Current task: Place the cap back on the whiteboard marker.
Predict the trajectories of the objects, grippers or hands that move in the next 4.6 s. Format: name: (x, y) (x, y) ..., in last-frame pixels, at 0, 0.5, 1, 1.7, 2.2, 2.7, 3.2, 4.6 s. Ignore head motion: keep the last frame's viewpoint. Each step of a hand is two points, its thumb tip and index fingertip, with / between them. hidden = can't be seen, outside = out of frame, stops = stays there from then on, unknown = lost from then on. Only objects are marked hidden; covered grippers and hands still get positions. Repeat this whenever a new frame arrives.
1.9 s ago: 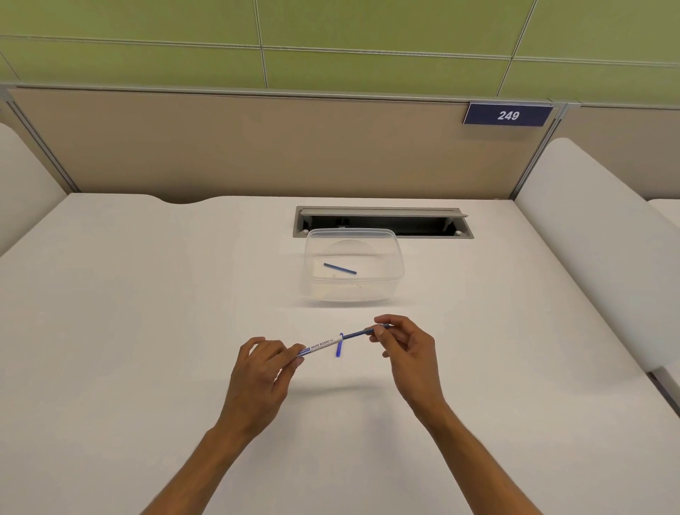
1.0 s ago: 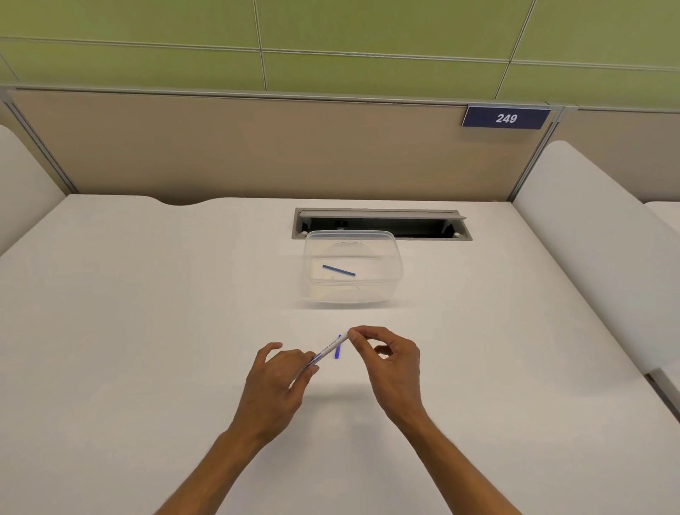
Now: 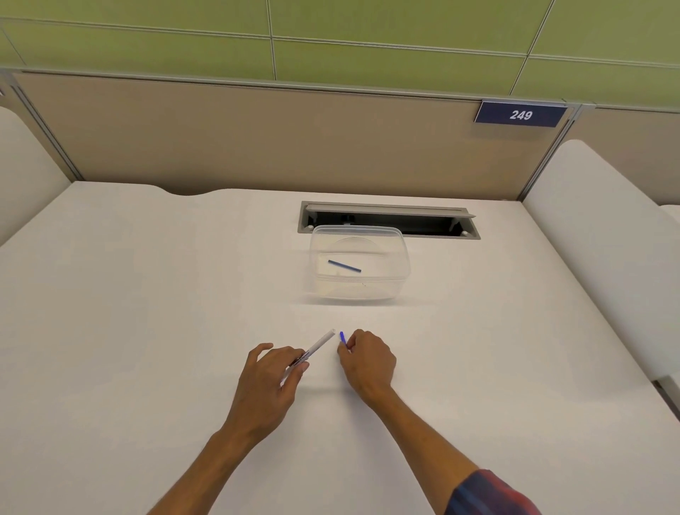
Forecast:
white whiteboard marker: (308, 354) (312, 351) (337, 348) (363, 348) (374, 342) (365, 334) (369, 316) (374, 294)
small blue marker end cap: (343, 340) (358, 321) (390, 330) (418, 344) (434, 335) hidden hidden (453, 286)
left hand: (303, 362)/(305, 360) (306, 361)/(308, 356) (330, 358)/(328, 351) (347, 354)/(350, 351) (359, 350)/(363, 347) (347, 337)/(349, 333) (348, 321)/(350, 320) (354, 297)/(351, 294)
right hand: (345, 342)/(350, 350) (368, 327)/(362, 323) (395, 329)/(388, 327) (414, 339)/(403, 337) (413, 335)/(412, 338) (406, 315)/(419, 356) (419, 312)/(416, 329) (420, 289)/(415, 305)

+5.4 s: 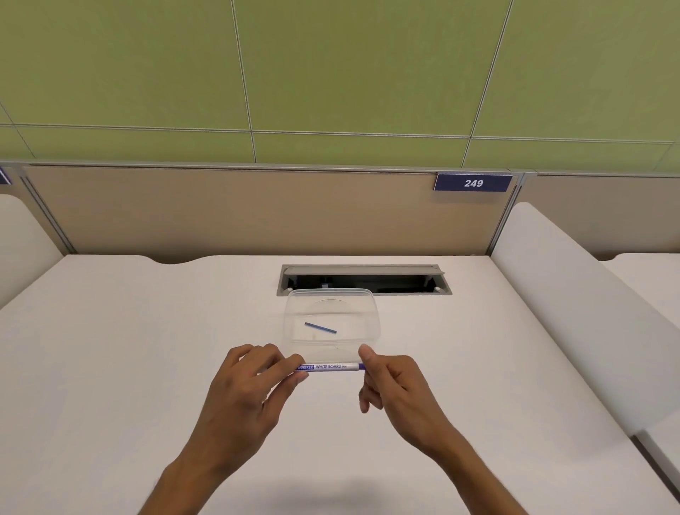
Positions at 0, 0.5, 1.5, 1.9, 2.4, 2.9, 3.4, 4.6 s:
right hand: (360, 347)/(381, 397) (367, 362)/(360, 363) (367, 352)/(374, 393) (363, 361)/(363, 376) (363, 356)/(382, 403) (361, 356)/(371, 395) (360, 359)/(359, 376) (366, 347)/(377, 399)

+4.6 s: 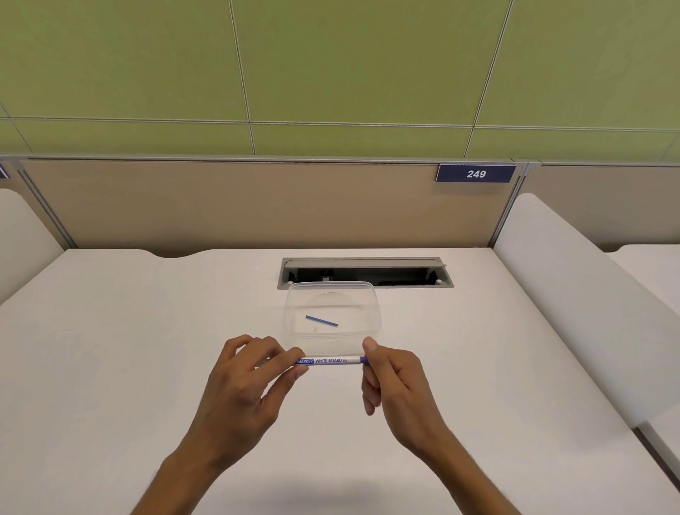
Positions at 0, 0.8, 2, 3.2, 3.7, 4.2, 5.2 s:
white whiteboard marker: (320, 361) (314, 364) (311, 358) (308, 365) (309, 358) (305, 362) (301, 373)
left hand: (296, 364)/(299, 355) (295, 364)/(298, 366) (295, 361)/(282, 363) (293, 371)/(272, 385) (293, 363)/(267, 375) (289, 365)/(266, 381) (288, 375)/(263, 390)
right hand: (365, 339)/(377, 391) (362, 354)/(366, 370) (356, 338)/(367, 381) (359, 350)/(360, 364) (354, 340)/(372, 376) (355, 347)/(356, 365) (350, 356)/(358, 374)

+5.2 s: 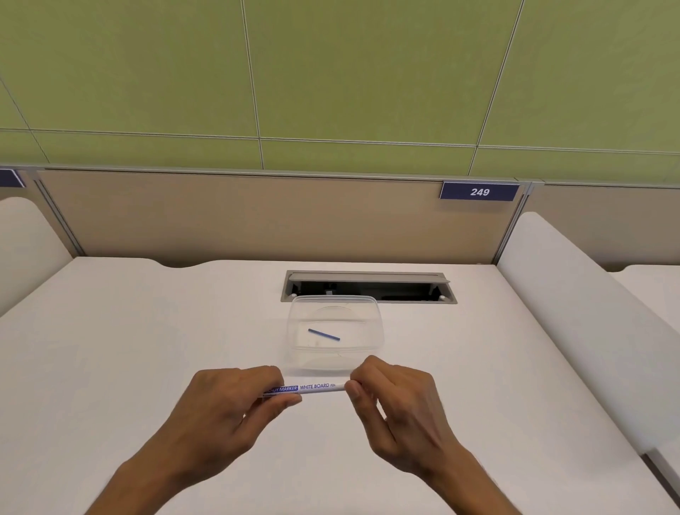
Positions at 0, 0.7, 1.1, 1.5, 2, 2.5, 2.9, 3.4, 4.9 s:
white whiteboard marker: (305, 389) (315, 386) (313, 388) (312, 381) (312, 375) (309, 382) (308, 380) (309, 382) (334, 395)
left hand: (292, 390)/(266, 405) (304, 393)/(274, 406) (303, 395)/(274, 409) (300, 389)/(271, 403) (301, 384)/(274, 398) (298, 392)/(267, 405) (296, 387)/(269, 400) (299, 388)/(278, 402) (338, 416)/(336, 409)
right hand: (353, 372)/(361, 391) (359, 374)/(370, 399) (359, 374)/(368, 401) (356, 365)/(368, 400) (355, 360)/(369, 397) (356, 369)/(359, 386) (350, 363)/(369, 402) (356, 368)/(365, 393) (361, 338)/(338, 366)

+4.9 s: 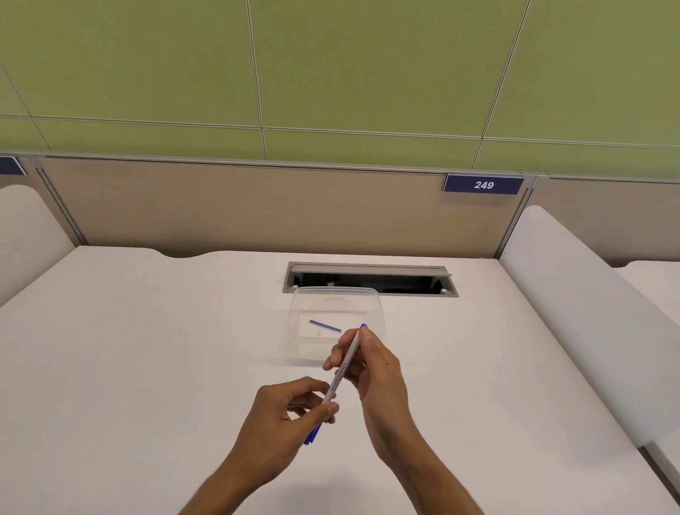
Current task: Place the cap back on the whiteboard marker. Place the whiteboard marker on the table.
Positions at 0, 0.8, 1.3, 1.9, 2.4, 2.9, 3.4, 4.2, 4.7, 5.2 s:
white whiteboard marker: (336, 383) (349, 393) hidden hidden hidden hidden hidden (353, 390) (351, 405) (347, 414)
small blue marker end cap: (363, 326) hidden hidden hidden hidden hidden hidden (353, 378) (371, 381) hidden
left hand: (339, 404)/(338, 397) (339, 424)/(334, 397) (295, 444)/(286, 409) stops
right hand: (364, 328)/(340, 354) (360, 350)/(360, 385) (356, 361)/(362, 392) (356, 374)/(364, 397) (353, 373)/(361, 398) (360, 366)/(363, 403) (358, 378)/(364, 401) (345, 379)/(353, 409) (361, 382)/(356, 401) (353, 426)/(353, 426)

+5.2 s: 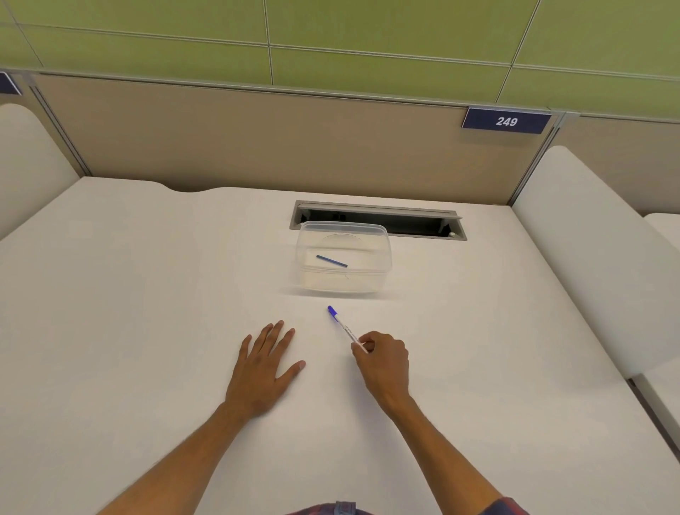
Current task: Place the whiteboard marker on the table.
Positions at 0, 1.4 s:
white whiteboard marker: (352, 336) (336, 346)
right hand: (356, 345)/(356, 347) (334, 349)/(344, 362)

